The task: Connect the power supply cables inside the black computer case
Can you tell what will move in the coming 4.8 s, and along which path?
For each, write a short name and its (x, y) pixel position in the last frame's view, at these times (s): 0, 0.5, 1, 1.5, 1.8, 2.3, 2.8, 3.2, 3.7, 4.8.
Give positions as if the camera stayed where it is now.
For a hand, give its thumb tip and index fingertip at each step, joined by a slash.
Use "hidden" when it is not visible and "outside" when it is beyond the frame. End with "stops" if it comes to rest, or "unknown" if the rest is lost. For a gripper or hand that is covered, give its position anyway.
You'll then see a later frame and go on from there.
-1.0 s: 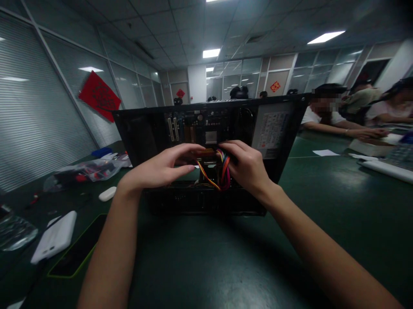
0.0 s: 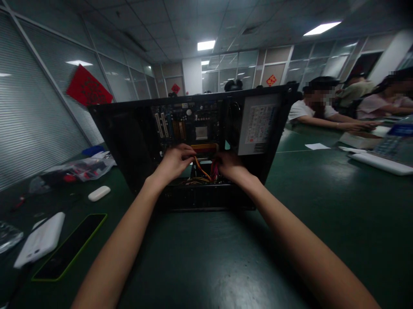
multicolored main power cable with wide connector: (209, 169) (208, 166) (205, 168) (204, 172) (204, 172) (204, 172) (204, 172) (203, 171) (200, 168) (199, 169)
left hand: (194, 158)/(198, 157) (199, 149)/(200, 147) (200, 157)/(202, 157) (197, 161)/(200, 160) (195, 163)/(200, 158) (195, 163)/(196, 163) stops
right hand: (217, 161)/(211, 160) (220, 161)/(218, 160) (215, 162)/(213, 163) (215, 166)/(214, 166) (213, 167)/(214, 166) (212, 167)/(214, 166) (213, 167)/(215, 166) (213, 165)/(211, 166) (204, 162)/(201, 162) (206, 162)/(206, 161)

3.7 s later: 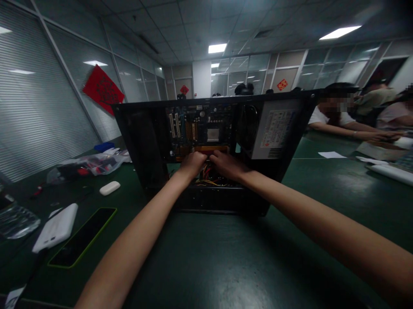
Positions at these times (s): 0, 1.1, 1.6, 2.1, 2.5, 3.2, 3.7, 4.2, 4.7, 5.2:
right hand: (214, 163)/(211, 163) (216, 163)/(216, 163) (216, 164)/(216, 162) (216, 162)/(217, 162) (217, 163)/(217, 161) (220, 163)/(220, 164) stops

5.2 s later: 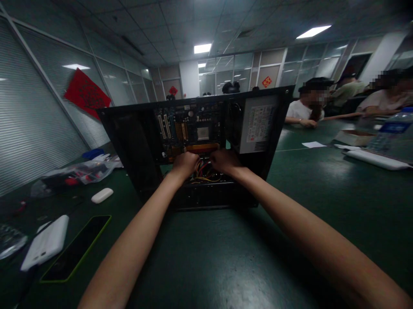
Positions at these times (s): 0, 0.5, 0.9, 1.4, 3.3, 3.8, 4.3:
black computer case: (199, 151) (199, 151) (197, 151) (198, 151) (284, 143) (288, 143) (282, 143)
multicolored main power cable with wide connector: (203, 168) (202, 168) (200, 168) (197, 162) stops
left hand: (199, 160)/(198, 163) (196, 156)/(194, 164) (181, 191)/(169, 191) (184, 188)/(171, 190) (305, 179)/(297, 169) (310, 184)/(304, 173) (306, 183)/(302, 175)
right hand: (212, 158)/(212, 161) (210, 162)/(209, 164) (207, 165)/(207, 167) (222, 187)/(229, 185) unknown

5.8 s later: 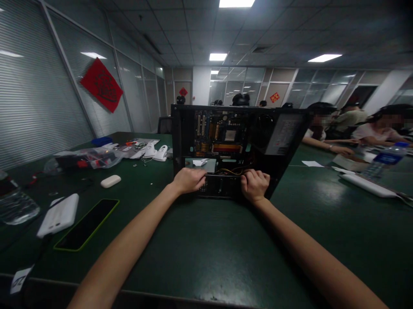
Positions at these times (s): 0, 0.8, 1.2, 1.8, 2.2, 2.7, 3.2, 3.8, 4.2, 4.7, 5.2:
black computer case: (232, 152) (198, 150) (196, 148) stops
yellow and black power cable: hidden hidden hidden (201, 168) (199, 149) (197, 164) (197, 154) (195, 138) stops
red, yellow and black cable bundle with white connectors: hidden hidden hidden hidden hidden (196, 172) (188, 163) (189, 168) (188, 173) (183, 158) (197, 203)
left hand: (204, 178)/(204, 176) (179, 176)/(176, 174) (177, 171)/(172, 177) (194, 167)/(193, 169) (191, 145)/(190, 149) (188, 171)/(186, 173) (191, 157)/(187, 165) (187, 138)/(187, 138) stops
right hand: (241, 175)/(243, 178) (212, 171)/(213, 175) (211, 170)/(213, 175) (210, 171)/(213, 174) (211, 172)/(213, 173) (212, 169)/(213, 172) (207, 170)/(208, 172) (206, 169)/(210, 171) (207, 168)/(212, 171) (190, 160)/(191, 164) (194, 176)/(198, 177)

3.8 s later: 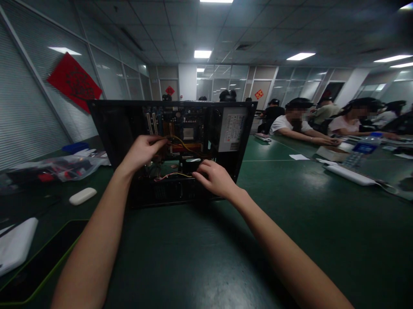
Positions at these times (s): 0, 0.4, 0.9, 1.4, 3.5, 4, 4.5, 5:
yellow and black power cable: (179, 140) (179, 138) (178, 138) (179, 140) (195, 138) (189, 142) stops
red, yellow and black cable bundle with white connectors: (174, 175) (173, 181) (163, 166) (183, 219) hidden (174, 179) (181, 206) (179, 202)
left hand: (169, 141)/(170, 141) (170, 141)/(171, 139) (169, 140)/(170, 140) (169, 142)/(170, 142) (185, 137)/(187, 136) (180, 140)/(184, 141) (178, 142)/(180, 140) (176, 144)/(180, 140)
right hand: (194, 174)/(198, 177) (195, 174)/(201, 176) (172, 168)/(175, 172) (178, 186)/(184, 187) unknown

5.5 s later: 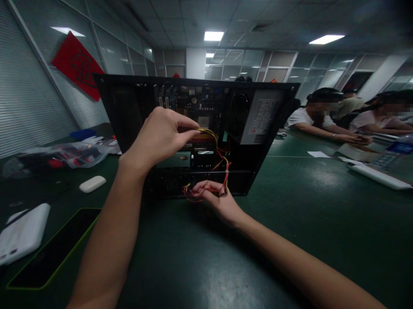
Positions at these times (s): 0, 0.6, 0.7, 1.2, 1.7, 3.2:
yellow and black power cable: (212, 133) (213, 139) (214, 140) (218, 140) (220, 138) (204, 124)
red, yellow and black cable bundle with white connectors: (210, 190) (207, 212) (206, 211) (211, 196) (229, 194) (187, 156)
left hand: (198, 133)/(201, 131) (204, 139)/(205, 137) (205, 140)/(207, 137) (209, 140)/(209, 137) (208, 140)/(209, 137) (189, 118)/(190, 118)
right hand: (197, 193)/(197, 195) (212, 223)/(200, 206) (210, 225)/(196, 204) (207, 194)/(207, 198) (220, 194)/(213, 188) (158, 172)/(161, 158)

